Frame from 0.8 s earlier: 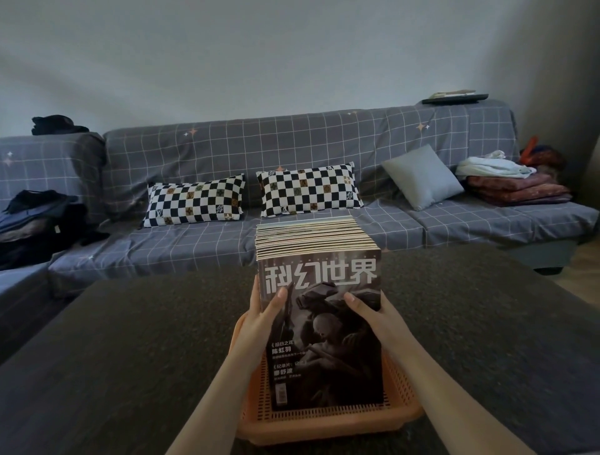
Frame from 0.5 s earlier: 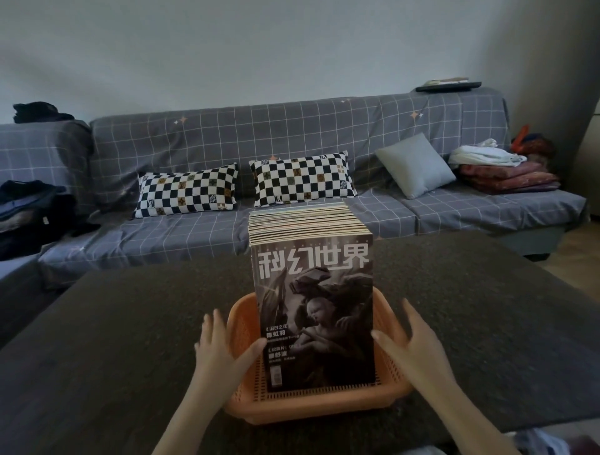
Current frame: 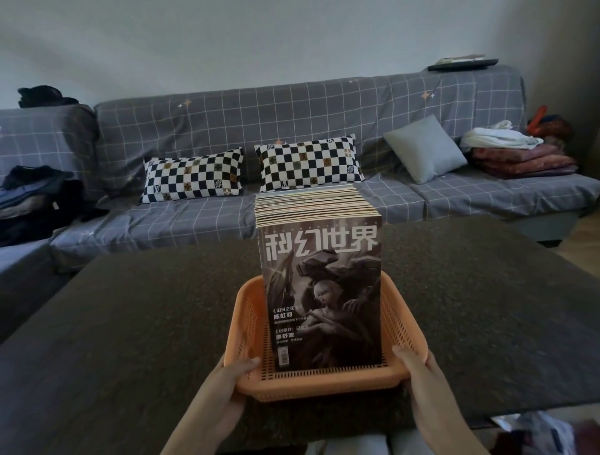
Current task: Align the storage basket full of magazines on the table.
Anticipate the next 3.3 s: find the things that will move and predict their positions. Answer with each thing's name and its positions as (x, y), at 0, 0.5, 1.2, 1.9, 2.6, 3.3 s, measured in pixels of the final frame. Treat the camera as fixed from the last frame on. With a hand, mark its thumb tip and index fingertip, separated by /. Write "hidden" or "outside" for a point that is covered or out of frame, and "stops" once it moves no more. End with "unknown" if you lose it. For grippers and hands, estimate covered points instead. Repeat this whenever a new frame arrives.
orange plastic basket: (325, 343) (354, 328) (439, 269) (477, 234) (486, 224) (484, 223)
stack of magazines: (320, 281) (345, 270) (425, 229) (468, 199) (479, 188) (477, 189)
left hand: (260, 366)/(251, 340) (295, 347)/(282, 327) (403, 280)/(376, 271) (458, 236)/(441, 232) (471, 222)/(455, 220) (472, 222)/(445, 223)
right hand: (388, 347)/(401, 340) (413, 329)/(423, 316) (488, 273)/(498, 271) (539, 229)/(532, 240) (550, 215)/(533, 231) (536, 219)/(538, 229)

